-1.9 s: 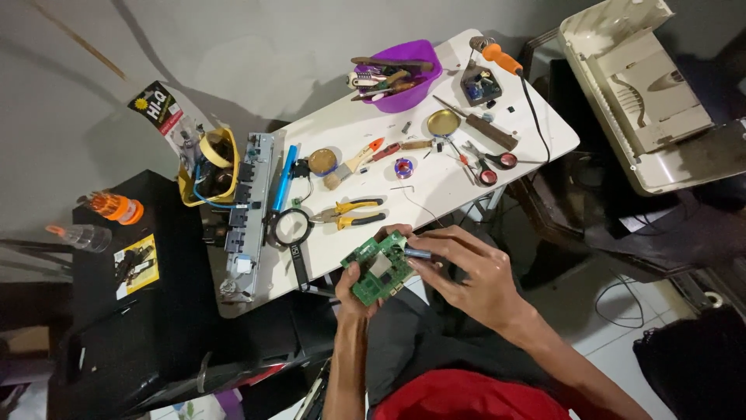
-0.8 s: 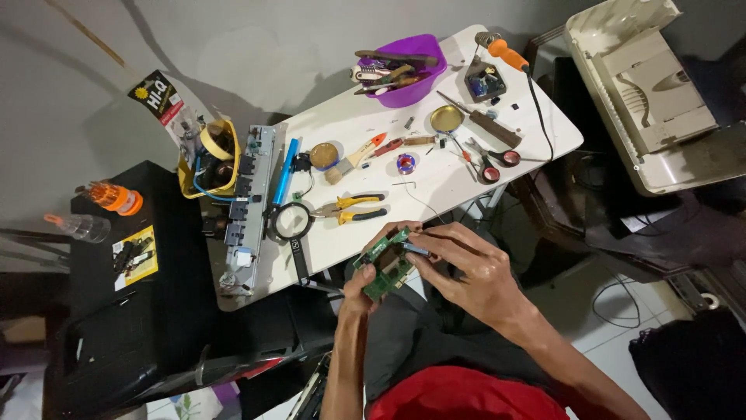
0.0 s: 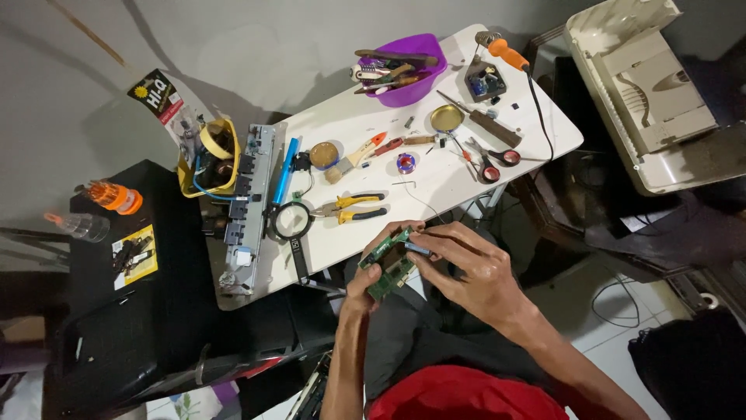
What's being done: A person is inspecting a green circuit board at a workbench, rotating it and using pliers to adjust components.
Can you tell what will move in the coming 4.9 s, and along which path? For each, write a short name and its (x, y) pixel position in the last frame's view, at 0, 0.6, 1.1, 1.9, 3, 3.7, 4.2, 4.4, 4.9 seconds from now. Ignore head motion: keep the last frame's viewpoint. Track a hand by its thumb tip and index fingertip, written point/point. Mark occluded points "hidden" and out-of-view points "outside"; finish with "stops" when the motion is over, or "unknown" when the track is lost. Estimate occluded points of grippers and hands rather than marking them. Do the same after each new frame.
green circuit board: (386, 264) (386, 265) (384, 270) (383, 272) (382, 269) (385, 261) (399, 239) (403, 235) (407, 229)
small blue cylindrical component: (418, 249) (422, 247) (427, 246) (423, 250) (419, 247) (420, 240) (428, 227) (434, 214) (434, 211)
left hand: (376, 277)/(421, 224) (385, 248)/(422, 216) (357, 244)/(402, 214) (353, 261)/(393, 222) (377, 273)/(413, 223) (367, 256)/(406, 226) (408, 255)/(407, 215) (427, 256)/(414, 209) (429, 247)/(416, 204)
right hand: (409, 252)/(407, 234) (413, 253)/(411, 238) (421, 251)/(419, 233) (415, 255)/(415, 235) (412, 255)/(410, 238) (415, 245)/(410, 230) (419, 233)/(422, 219) (429, 223)/(431, 212) (426, 216)/(432, 207)

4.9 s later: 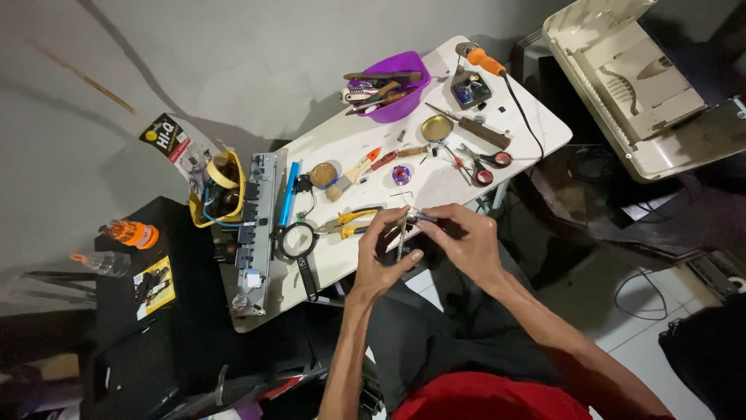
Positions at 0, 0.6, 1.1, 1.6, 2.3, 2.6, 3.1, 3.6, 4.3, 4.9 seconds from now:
green circuit board: (402, 237) (403, 237) (402, 244) (405, 245) stops
left hand: (425, 252)/(409, 212) (426, 251)/(408, 211) (428, 257)/(409, 212) (430, 261)/(411, 215) (435, 267)/(414, 218) (431, 261)/(415, 221) (428, 259)/(417, 221) (431, 258)/(418, 217) (432, 267)/(418, 218) (430, 260)/(415, 212)
right hand: (420, 222)/(424, 213) (423, 219)/(425, 212) (425, 223)/(426, 218) (428, 224)/(428, 218) (431, 227)/(433, 222) (428, 234)/(428, 224) (431, 225)/(432, 210) (437, 234)/(427, 218) stops

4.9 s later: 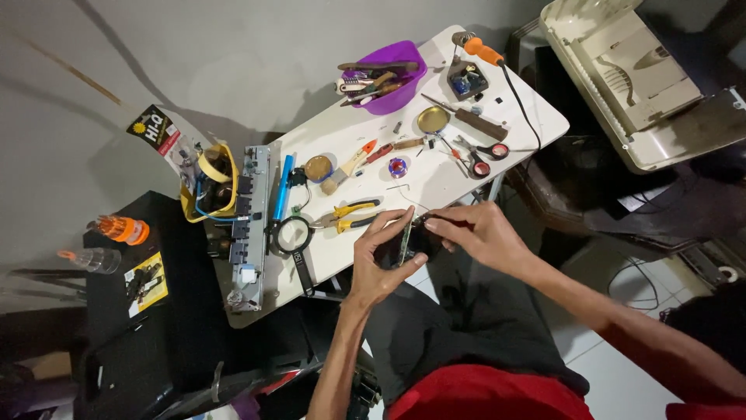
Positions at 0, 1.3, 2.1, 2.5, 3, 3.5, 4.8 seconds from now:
green circuit board: (406, 240) (398, 238) (401, 238) (402, 245) (403, 241) (403, 243) (428, 251)
left hand: (426, 254)/(411, 206) (418, 251)/(405, 208) (421, 253)/(407, 208) (425, 257)/(407, 209) (420, 264)/(414, 212) (393, 273)/(411, 213) (458, 288)/(410, 205)
right hand: (434, 225)/(424, 213) (421, 222)/(415, 213) (427, 227)/(422, 211) (430, 220)/(420, 224) (427, 229)/(422, 210) (437, 238)/(427, 213) (450, 232)/(438, 213)

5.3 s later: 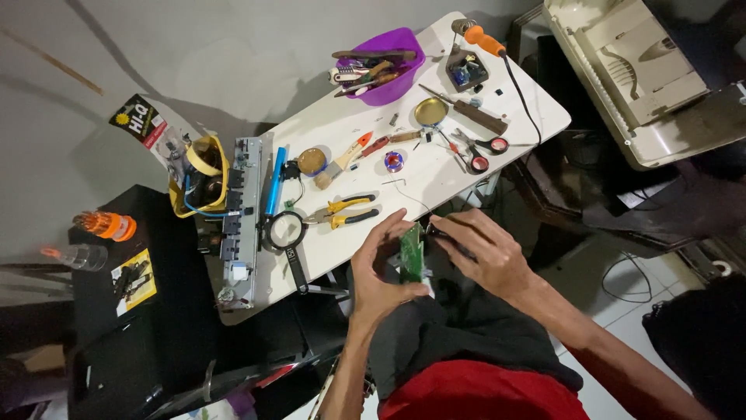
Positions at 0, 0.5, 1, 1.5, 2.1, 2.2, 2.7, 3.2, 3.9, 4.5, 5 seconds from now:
green circuit board: (413, 253) (404, 257) (401, 260) (404, 265) (412, 262) (417, 258) (417, 220) (405, 193) (415, 189) (420, 190) (422, 188)
small blue cylindrical component: (435, 230) (424, 232) (420, 236) (423, 240) hidden hidden hidden (428, 179) hidden hidden hidden
left hand: (436, 294)/(399, 209) (417, 296)/(403, 221) (418, 299)/(405, 228) (429, 306)/(407, 229) (441, 305)/(414, 225) (444, 301)/(417, 224) (440, 250)/(420, 191) (421, 220)/(414, 172) (436, 211)/(423, 163) stops
right hand: (437, 235)/(432, 220) (426, 242)/(418, 226) (427, 244)/(419, 230) (429, 244)/(420, 238) (433, 238)/(421, 228) (432, 234)/(422, 222) (439, 207)/(423, 191) (429, 186)/(423, 172) (439, 182)/(426, 169) (448, 187)/(430, 171) (445, 184)/(433, 166)

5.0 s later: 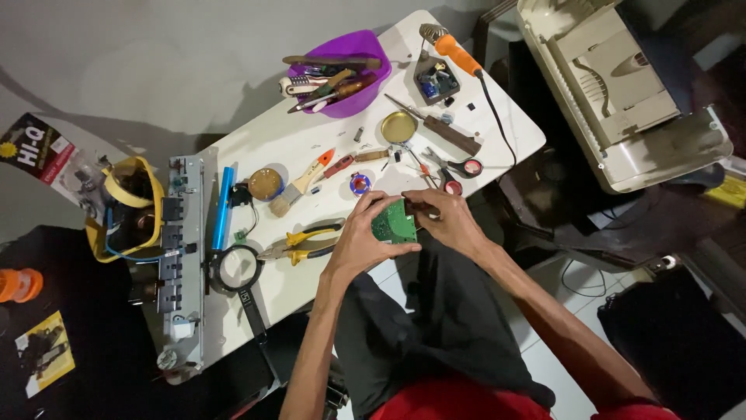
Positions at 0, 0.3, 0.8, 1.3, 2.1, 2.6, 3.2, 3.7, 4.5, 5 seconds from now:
left hand: (415, 252)/(400, 198) (414, 252)/(399, 198) (415, 254)/(399, 200) (415, 256)/(401, 199) (372, 275)/(358, 253) (329, 296)/(340, 268) (384, 278)/(393, 287) (386, 215)/(377, 211) (389, 211)/(389, 206) (388, 211)/(369, 207)
right hand: (419, 215)/(406, 195) (418, 212)/(403, 197) (417, 214)/(404, 197) (414, 209)/(405, 195) (406, 215)/(401, 220) (404, 214)/(403, 222) (406, 213)/(403, 220) (405, 215)/(401, 218) (419, 215)/(403, 191) (411, 210)/(404, 193)

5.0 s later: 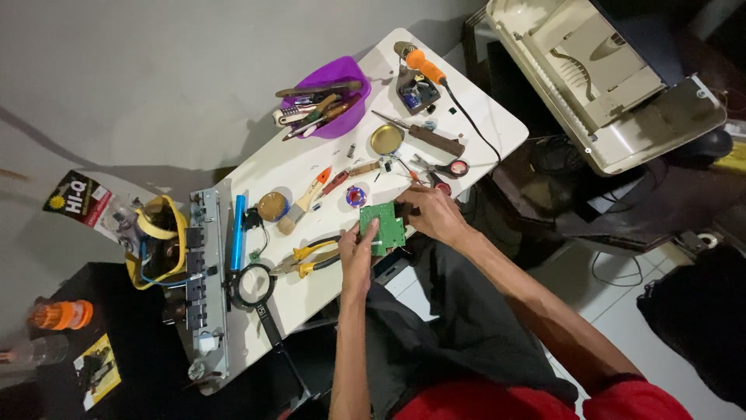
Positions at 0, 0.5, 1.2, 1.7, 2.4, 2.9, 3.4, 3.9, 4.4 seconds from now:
left hand: (377, 218)/(363, 216) (376, 213)/(370, 222) (383, 210)/(375, 212) (379, 221)/(376, 216) (379, 223)/(377, 217) (378, 225)/(376, 218) (371, 221)/(360, 225) (377, 221)/(375, 223) (383, 221)/(381, 216)

